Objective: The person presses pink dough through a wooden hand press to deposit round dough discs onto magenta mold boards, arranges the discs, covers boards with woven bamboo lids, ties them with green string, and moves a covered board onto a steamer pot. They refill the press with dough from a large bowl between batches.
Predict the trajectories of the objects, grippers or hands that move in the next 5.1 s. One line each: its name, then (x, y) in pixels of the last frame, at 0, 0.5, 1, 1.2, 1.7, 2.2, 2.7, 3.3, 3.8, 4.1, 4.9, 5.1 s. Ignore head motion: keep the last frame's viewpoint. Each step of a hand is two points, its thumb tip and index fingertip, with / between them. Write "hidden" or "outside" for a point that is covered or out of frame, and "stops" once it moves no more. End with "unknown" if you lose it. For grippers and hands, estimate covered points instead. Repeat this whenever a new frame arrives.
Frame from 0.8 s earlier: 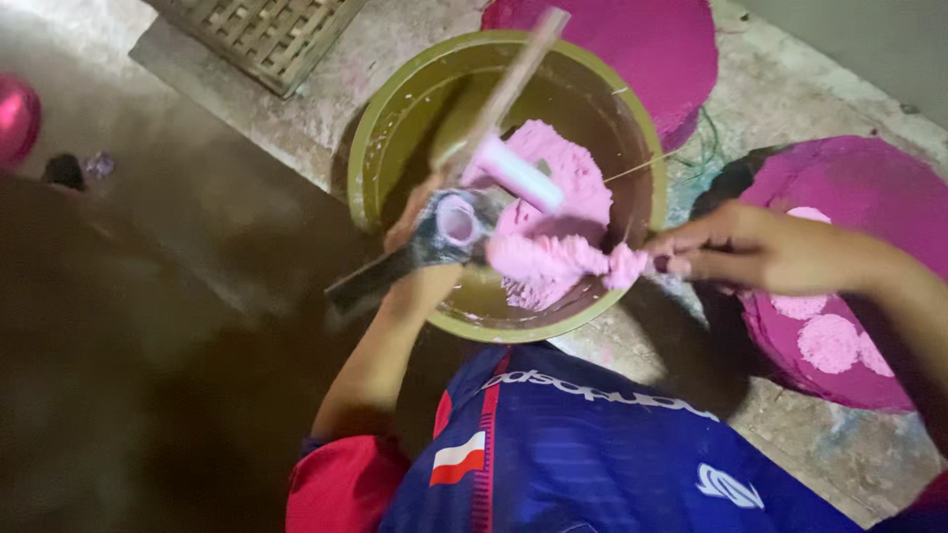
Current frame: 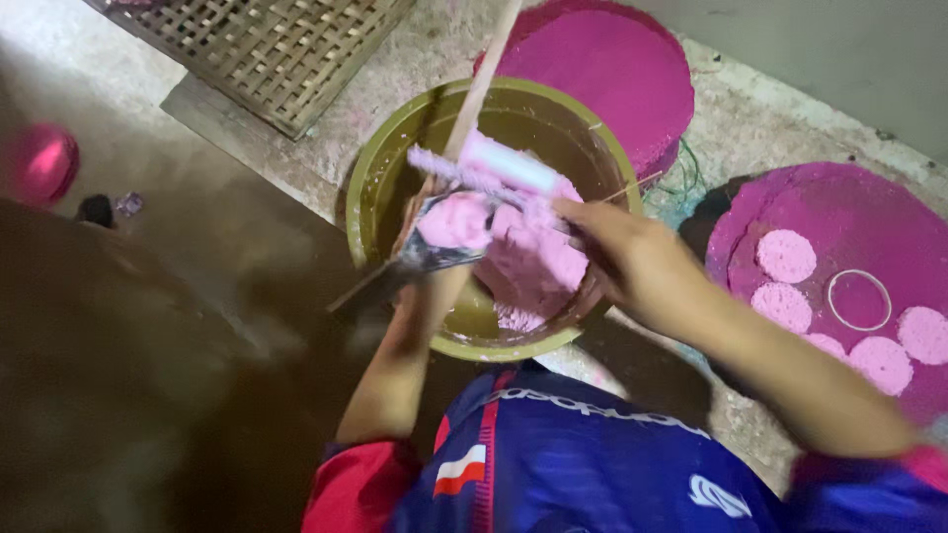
wooden hand press: (452, 222) (454, 196) (502, 236) (491, 258) (501, 256) (482, 241) (425, 192) (388, 161) (660, 366) (727, 450) outside outside
flat dough spatula: (496, 188) (527, 227) (604, 254) (642, 267) (633, 267) (624, 267) (506, 243) (517, 204) (576, 244) stops
thin white ring mold: (859, 299) (859, 299) (859, 299) (859, 299) (859, 299) (859, 299) (859, 299) (859, 299) (859, 299) (859, 299) (810, 334) (825, 343)
left hand: (482, 208)/(469, 188) (469, 202)/(437, 149) (509, 229)/(493, 181) (500, 262)/(496, 224) (496, 260)/(504, 218) (487, 234)/(481, 197) (456, 194)/(426, 150) (438, 194)/(440, 179) (657, 374)/(671, 352) (721, 474)/(735, 445) (762, 352)/(783, 346) (796, 355)/(817, 334)
right hand: (582, 257)/(566, 216) (558, 249)/(546, 216) (555, 258)/(550, 242) (573, 295)/(558, 270) (550, 280)/(538, 261) (556, 278)/(535, 258) (548, 257)/(532, 229) (554, 236)/(551, 186) (837, 456)/(828, 386) (794, 507)/(797, 462) outside outside/(931, 483)

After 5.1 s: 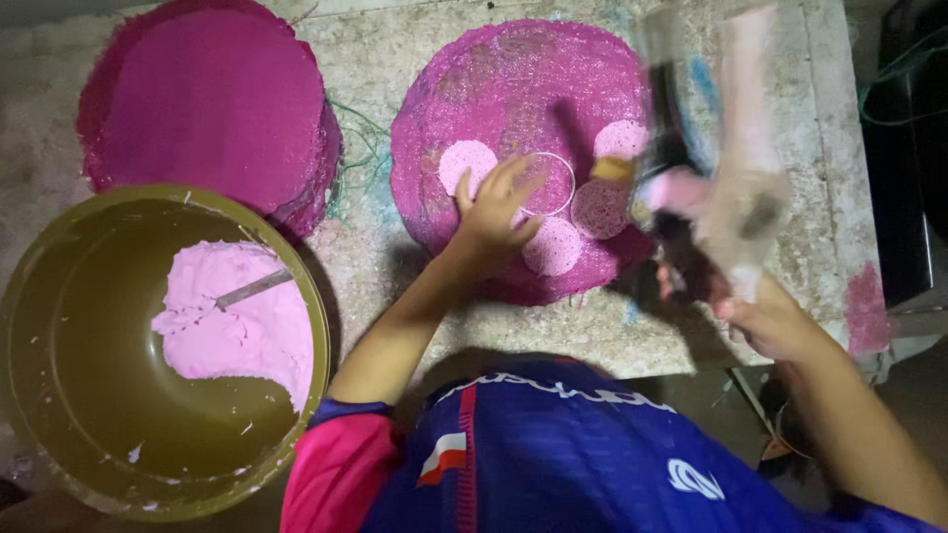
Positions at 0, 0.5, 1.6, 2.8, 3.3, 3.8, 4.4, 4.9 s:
wooden hand press: (690, 192) (611, 192) (553, 136) (670, 142) (819, 191) (780, 186) (738, 197) (701, 189)
thin white ring mold: (542, 184) (539, 189) (539, 189) (539, 189) (488, 119) (473, 147) (473, 147) (468, 212)
left hand: (530, 211)/(538, 177) (488, 116)/(503, 88) (447, 57)/(457, 60) (527, 181)/(540, 120) (493, 151)/(472, 71) (440, 199)/(425, 179) (466, 264)/(452, 228) (480, 250)/(433, 178)
right hand: (722, 304)/(666, 249) (692, 211)/(664, 246) (601, 165)/(612, 199) (737, 205)/(665, 178) (860, 274)/(771, 220) (821, 270)/(729, 222) (780, 273)/(704, 211) (749, 263)/(678, 235)

